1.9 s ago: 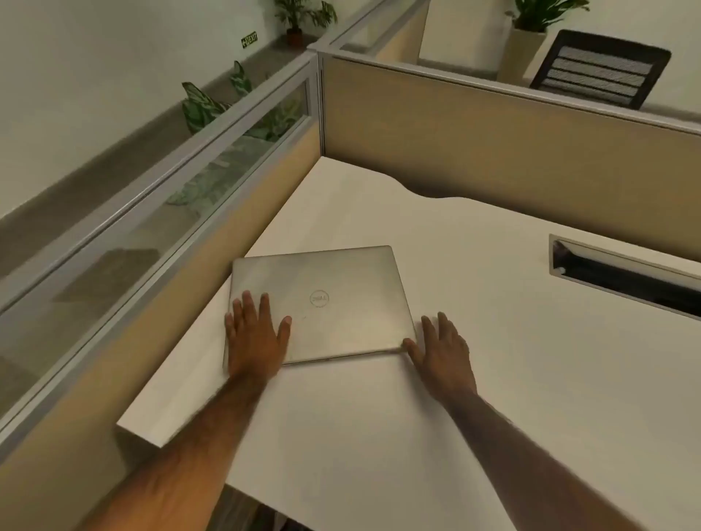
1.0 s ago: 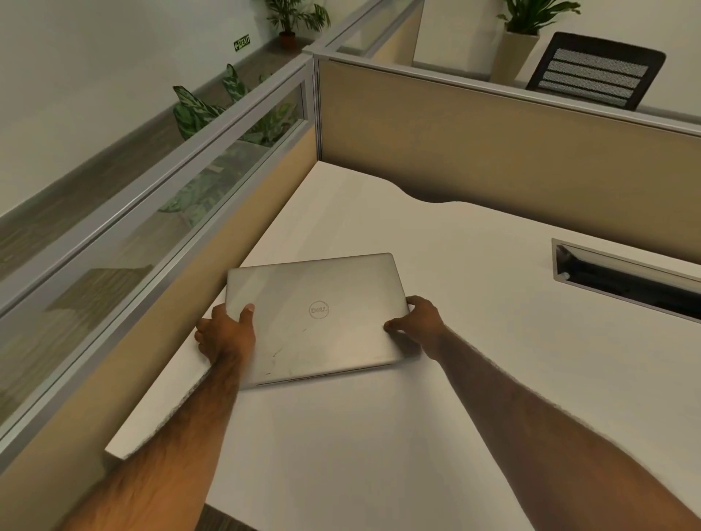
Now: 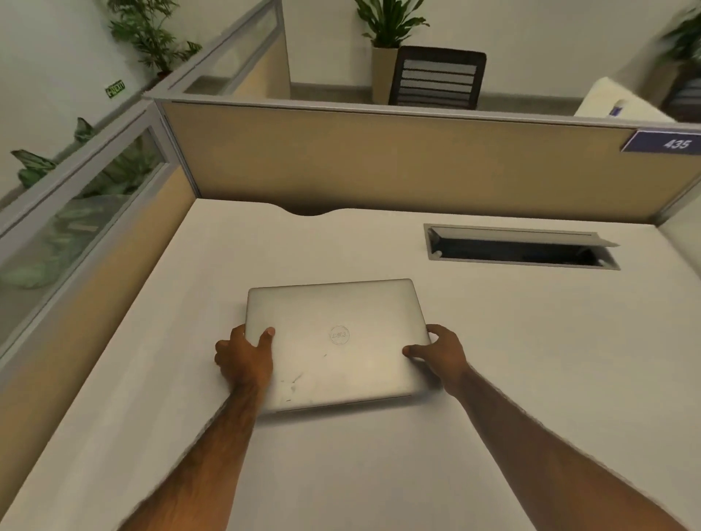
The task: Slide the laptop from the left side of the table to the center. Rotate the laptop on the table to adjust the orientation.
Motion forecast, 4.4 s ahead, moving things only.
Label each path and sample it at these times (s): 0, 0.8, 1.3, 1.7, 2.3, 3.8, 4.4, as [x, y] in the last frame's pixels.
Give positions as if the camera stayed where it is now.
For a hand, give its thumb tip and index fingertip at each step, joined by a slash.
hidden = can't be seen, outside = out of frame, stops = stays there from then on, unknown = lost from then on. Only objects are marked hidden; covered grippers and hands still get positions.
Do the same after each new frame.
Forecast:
silver Dell laptop: [340, 336] [418, 349] [419, 352] [424, 349] [426, 351] [427, 351] [430, 344]
left hand: [271, 330]/[246, 333] [351, 338]/[325, 338] [353, 347]/[326, 347] [358, 357]/[330, 351] [361, 368]/[332, 363] [416, 315]/[403, 295] [404, 313]/[391, 295]
right hand: [404, 353]/[416, 333] [483, 370]/[495, 355] [483, 365]/[498, 350] [485, 357]/[499, 340] [487, 352]/[500, 332] [442, 387]/[457, 404] [464, 371]/[487, 386]

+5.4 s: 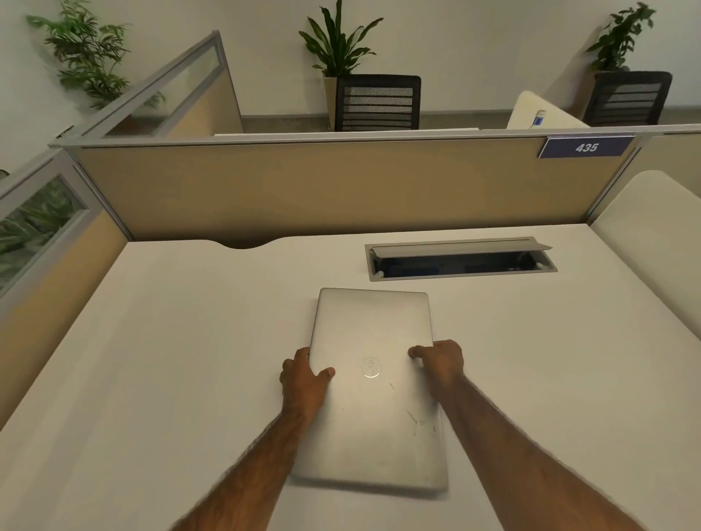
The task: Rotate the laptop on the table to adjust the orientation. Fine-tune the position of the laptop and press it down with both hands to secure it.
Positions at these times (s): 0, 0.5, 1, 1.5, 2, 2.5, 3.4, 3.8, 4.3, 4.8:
left hand: [331, 368]/[309, 353] [330, 370]/[306, 356] [330, 370]/[306, 356] [333, 374]/[306, 362] [341, 388]/[313, 381] [341, 394]/[312, 389] [320, 378]/[299, 364] [328, 334]/[310, 311] [334, 325]/[323, 300] [336, 320]/[323, 306]
right hand: [411, 357]/[431, 360] [407, 357]/[432, 353] [405, 356]/[426, 356] [402, 350]/[421, 352] [397, 338]/[414, 337] [389, 335]/[408, 327] [420, 346]/[434, 336] [432, 438]/[475, 443] [417, 423]/[444, 427] [425, 432]/[458, 423]

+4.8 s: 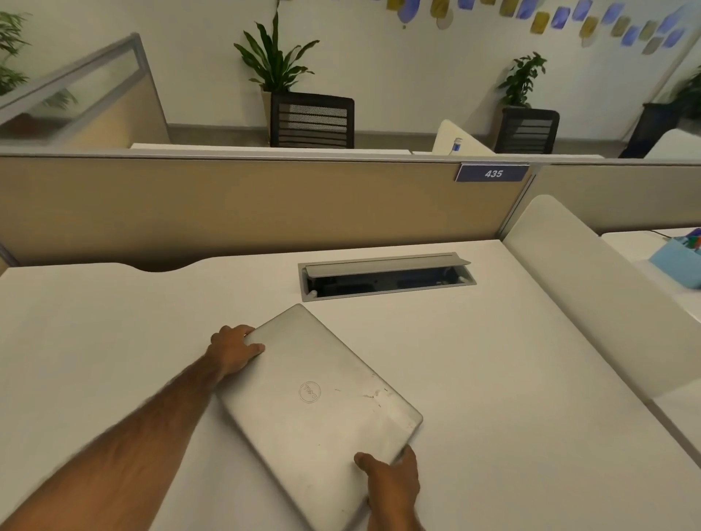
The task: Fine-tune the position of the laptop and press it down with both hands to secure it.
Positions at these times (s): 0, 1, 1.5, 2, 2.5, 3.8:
silver Dell laptop: [310, 393] [289, 382] [291, 384] [291, 390] stops
left hand: [264, 346]/[250, 332] [209, 386]/[187, 380] [208, 401]/[183, 398] [211, 413]/[185, 411] [210, 413]/[184, 412] [250, 421]/[235, 386]
right hand: [354, 457]/[388, 442] [348, 383]/[378, 361] [349, 373]/[375, 351] [349, 375]/[373, 354] [349, 374]/[373, 354] [321, 402]/[339, 367]

